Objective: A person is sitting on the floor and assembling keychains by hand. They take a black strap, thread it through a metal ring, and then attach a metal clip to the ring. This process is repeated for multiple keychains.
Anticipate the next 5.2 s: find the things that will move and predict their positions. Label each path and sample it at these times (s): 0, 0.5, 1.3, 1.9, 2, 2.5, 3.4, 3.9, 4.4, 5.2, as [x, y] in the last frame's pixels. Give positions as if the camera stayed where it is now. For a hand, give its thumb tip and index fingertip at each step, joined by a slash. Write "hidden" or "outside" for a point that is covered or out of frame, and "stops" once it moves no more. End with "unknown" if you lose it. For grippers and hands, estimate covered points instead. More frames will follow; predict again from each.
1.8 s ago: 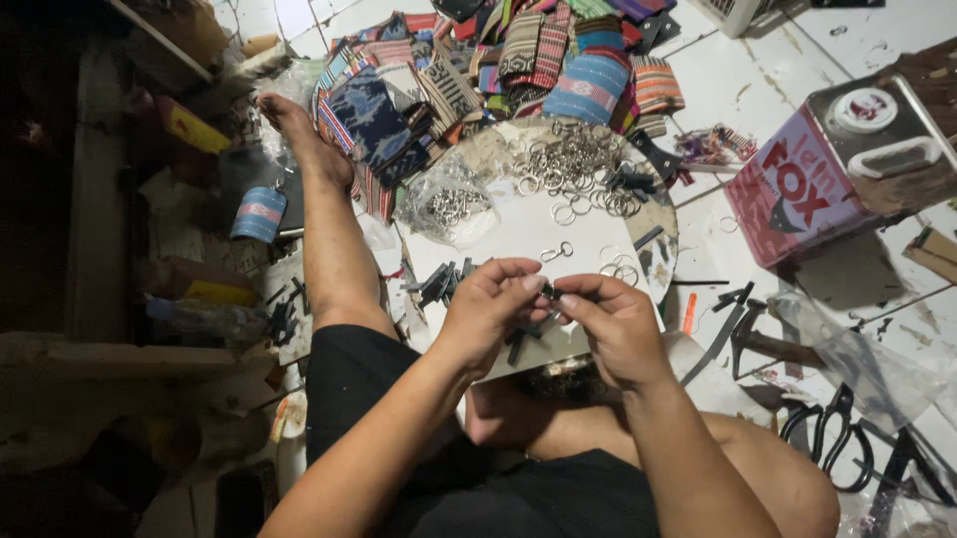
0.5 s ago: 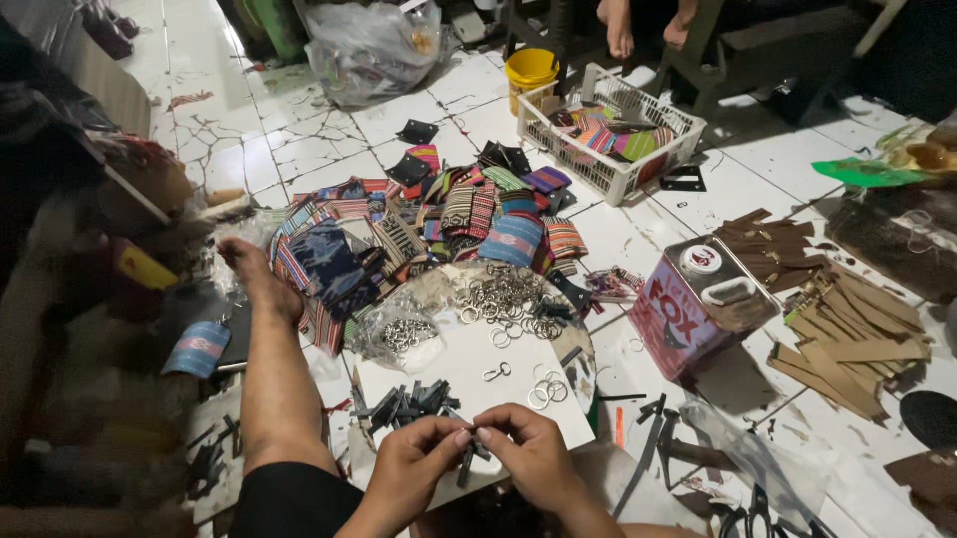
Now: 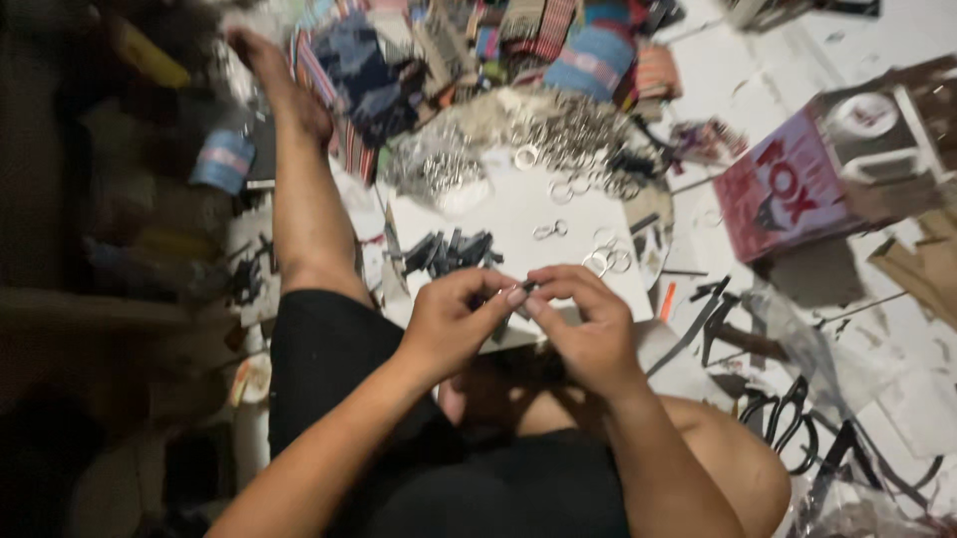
short black strap: [528, 285] [528, 297] [532, 298] [531, 296] [531, 295] [534, 295] [488, 280] [461, 271] [413, 283] hidden
silver swivel clip: [508, 290] [513, 294] [517, 298] [515, 292] [514, 293] [496, 292] [455, 280] [431, 272] [386, 284] hidden
left hand: [519, 296]/[519, 289] [507, 288]/[518, 296] [516, 288]/[517, 302] [510, 277]/[517, 293] [512, 277]/[521, 293] [523, 297]/[520, 287] [483, 279]/[478, 263] [453, 273]/[448, 258] [405, 283]/[403, 268] [417, 282]/[416, 272]
right hand: [525, 303]/[534, 301] [534, 306]/[542, 304] [537, 304]/[547, 308] [537, 301]/[543, 305] [539, 299]/[545, 303] [536, 301]/[543, 305] [575, 272]/[579, 272] [616, 250]/[623, 238] [574, 194]/[584, 176] [579, 206]/[588, 203]

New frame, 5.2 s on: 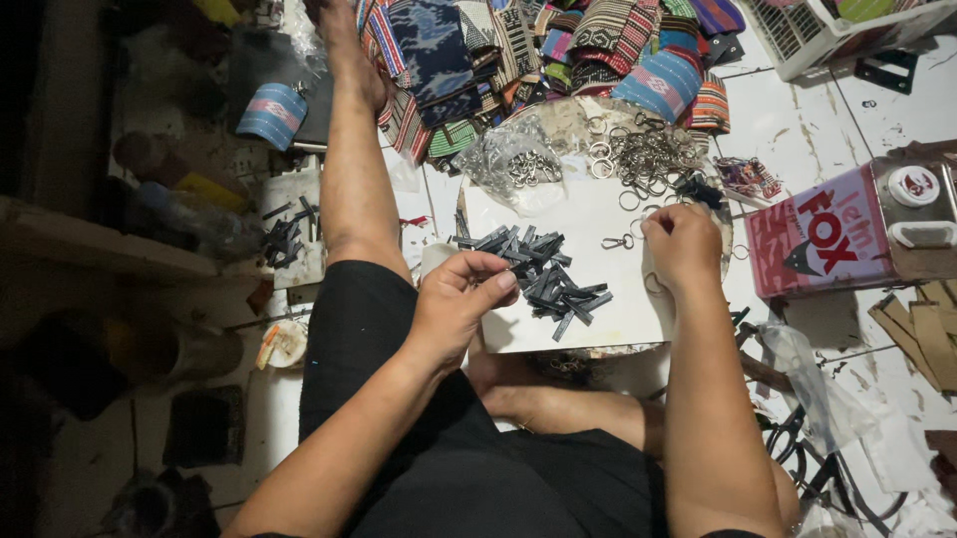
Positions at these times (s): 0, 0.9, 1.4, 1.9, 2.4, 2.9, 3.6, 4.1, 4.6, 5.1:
short black strap: hidden hidden hidden [576, 275] [604, 278] [615, 282] [613, 288] [623, 299] [622, 308] [630, 291]
silver swivel clip: hidden hidden hidden hidden hidden hidden hidden [586, 305] [586, 315] [600, 290]
silver key ring: hidden hidden [633, 241] [629, 283] [627, 294] [647, 295] [618, 301] [612, 312] [614, 323] [621, 303]
left hand: [508, 278]/[502, 266] [507, 277]/[499, 261] [516, 282]/[507, 264] [571, 284]/[560, 268] [602, 293]/[594, 274] [613, 299]/[602, 281] [606, 294]/[588, 280] [612, 308]/[581, 289] [618, 316]/[589, 298] [615, 313]/[593, 272]
right hand: [647, 226]/[654, 224] [648, 238]/[654, 219] [632, 239]/[641, 234] [626, 286]/[638, 264] [632, 294]/[638, 280] [651, 299]/[659, 289] [631, 324]/[629, 316] [639, 309]/[650, 289] [632, 315]/[634, 305] [640, 296]/[640, 291]

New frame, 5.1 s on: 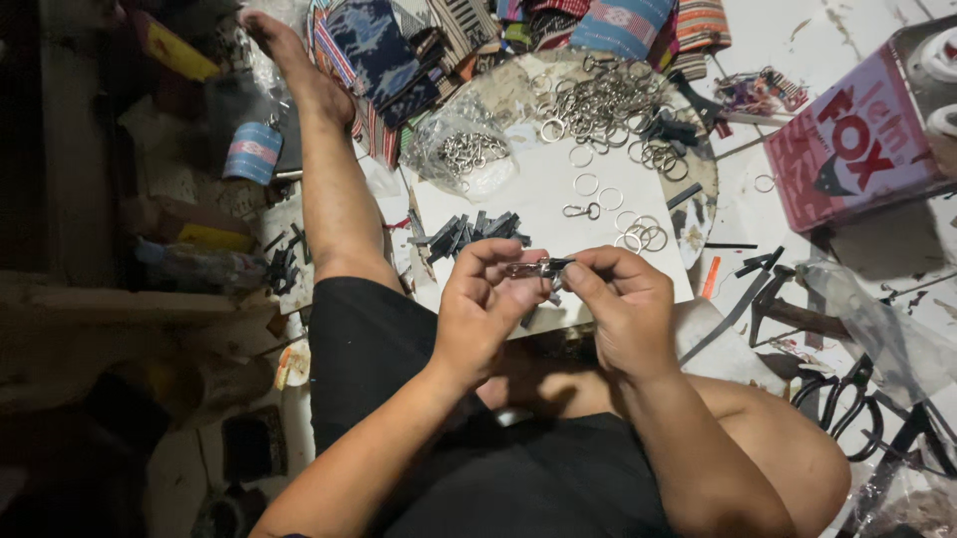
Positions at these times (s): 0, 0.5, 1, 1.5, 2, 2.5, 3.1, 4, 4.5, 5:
short black strap: [558, 265] [539, 279] [542, 282] [538, 283] [544, 281] [540, 280] [547, 288] [533, 278] [584, 423] hidden
silver swivel clip: [522, 269] [516, 274] [524, 272] [524, 268] [529, 272] [520, 249] [530, 277] [520, 246] [592, 395] hidden
silver key ring: [550, 279] [530, 270] [533, 268] [533, 268] [540, 264] [535, 271] [550, 270] [535, 263] [592, 412] hidden
left hand: [537, 292]/[516, 251] [519, 272]/[519, 252] [508, 254]/[517, 239] [508, 245]/[520, 232] [526, 269]/[517, 236] [530, 265]/[519, 265] [500, 258]/[504, 240] [529, 254]/[521, 243] [591, 401]/[590, 399] [569, 390]/[558, 378]
right hand: [572, 267]/[575, 262] [542, 285]/[544, 271] [544, 287]/[543, 285] [540, 288]/[542, 291] [542, 286]/[547, 296] [537, 286]/[540, 296] [547, 285]/[552, 294] [536, 279]/[540, 296] [726, 218]/[721, 233] [676, 222]/[674, 225]

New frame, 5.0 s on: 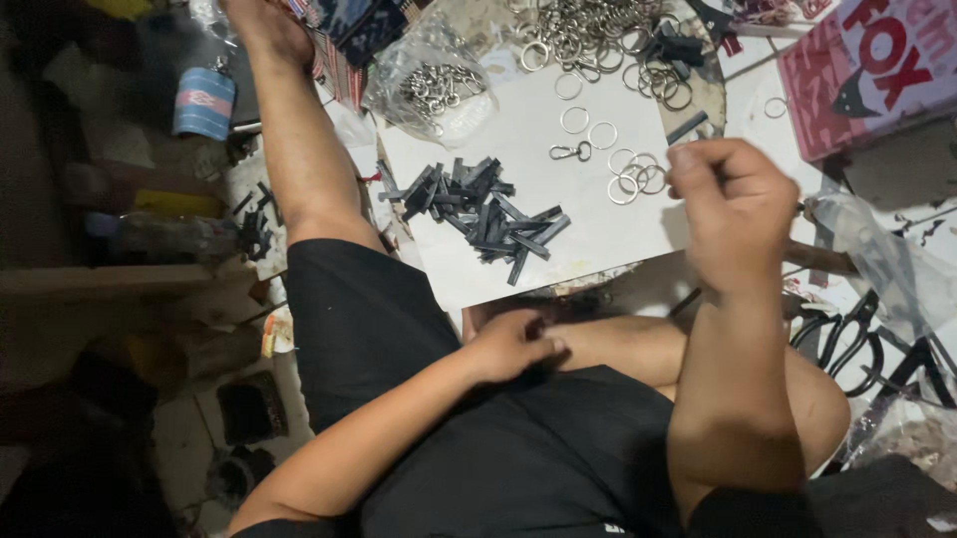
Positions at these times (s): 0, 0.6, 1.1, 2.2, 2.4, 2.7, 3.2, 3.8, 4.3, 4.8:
short black strap: hidden hidden [528, 237] [561, 193] [614, 159] [650, 142] [637, 147] [619, 145] [604, 158] [547, 196]
silver swivel clip: hidden hidden hidden hidden hidden hidden hidden hidden [452, 85] [524, 194]
left hand: [563, 341]/[552, 328] [498, 275]/[495, 246] [527, 256]/[517, 246] [541, 243]/[547, 231] [539, 243]/[550, 237] [518, 214]/[534, 208] [548, 199]/[528, 202] [450, 110]/[446, 103] [436, 92]/[441, 84] [527, 200]/[521, 180]
right hand: [681, 152]/[679, 156] [535, 262]/[532, 234] [539, 240]/[540, 235] [558, 199]/[559, 206] [602, 168]/[600, 176] [642, 151]/[649, 150] [628, 157]/[653, 156] [625, 161]/[634, 151] [613, 171]/[616, 157] [563, 212]/[556, 200]

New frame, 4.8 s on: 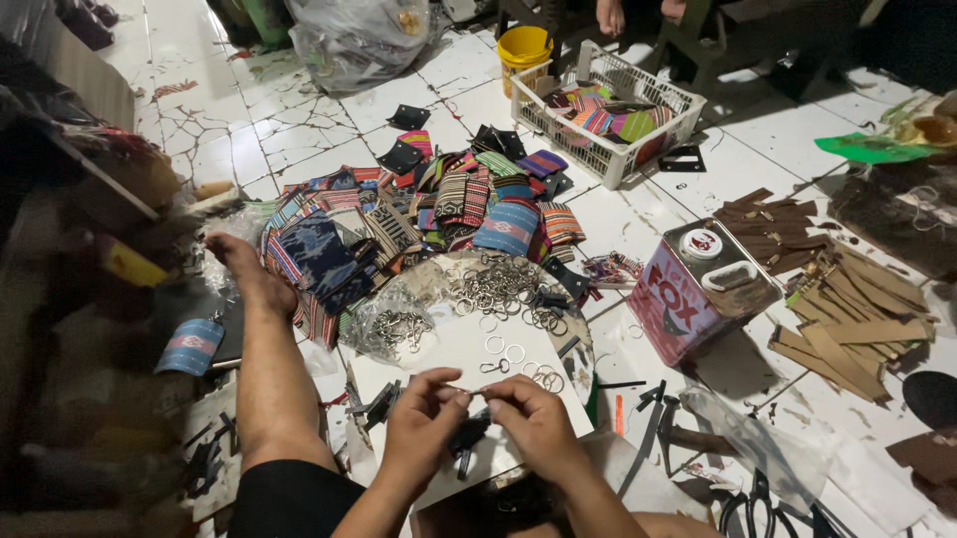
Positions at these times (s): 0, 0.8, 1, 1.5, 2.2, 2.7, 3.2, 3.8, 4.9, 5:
short black strap: [478, 393] [498, 389] [501, 387] [488, 395] [485, 398] [472, 413] [462, 422] [460, 444] [475, 420] [477, 420]
silver swivel clip: [462, 393] [468, 401] [464, 388] [469, 387] [474, 399] [464, 418] [454, 423] [449, 439] [458, 415] [461, 414]
left hand: [465, 397]/[460, 383] [463, 400]/[465, 398] [461, 389]/[464, 382] [473, 389]/[483, 385] [477, 398]/[477, 396] [467, 419]/[458, 418] [461, 424]/[443, 428] [456, 438]/[438, 436] [455, 416]/[459, 404] [457, 413]/[462, 404]
right hand: [492, 404]/[486, 395] [501, 396]/[503, 379] [505, 393]/[503, 378] [499, 398]/[502, 385] [490, 406]/[494, 396] [481, 416]/[477, 398] [462, 439]/[466, 436] [464, 452]/[469, 455] [481, 429]/[490, 431] [481, 428]/[490, 430]

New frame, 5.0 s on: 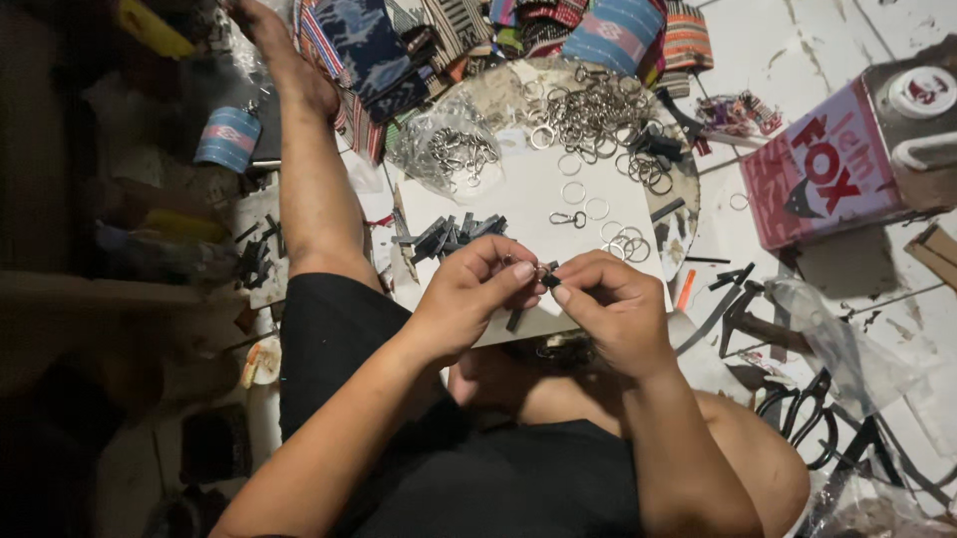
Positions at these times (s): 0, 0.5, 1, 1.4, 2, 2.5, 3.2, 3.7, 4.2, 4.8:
short black strap: [550, 279] [548, 282] [555, 276] [556, 298] [476, 263] [478, 261] [535, 251] [537, 251] [530, 254] [529, 265]
silver swivel clip: [531, 269] [528, 273] [508, 277] [517, 289] [446, 265] [447, 264] [498, 267] [502, 271] hidden hidden
silver key ring: [597, 208] [597, 208] [597, 208] [597, 208] [597, 208] [599, 210] [567, 260] [545, 273] [526, 277] [520, 286]
left hand: [528, 268]/[533, 258] [527, 270]/[534, 259] [539, 284]/[522, 271] [543, 301]/[528, 279] [467, 268]/[459, 253] [467, 266]/[461, 252] [525, 266]/[515, 246] [526, 265]/[513, 250] [519, 274]/[511, 253] [523, 277]/[506, 266]
right hand: [554, 290]/[564, 293] [553, 289]/[563, 292] [579, 283]/[580, 279] [566, 298]/[571, 277] [648, 230]/[649, 220] [598, 218]/[605, 198] [574, 268]/[584, 257] [539, 292]/[550, 291] [534, 294]/[530, 289] [547, 290]/[555, 274]

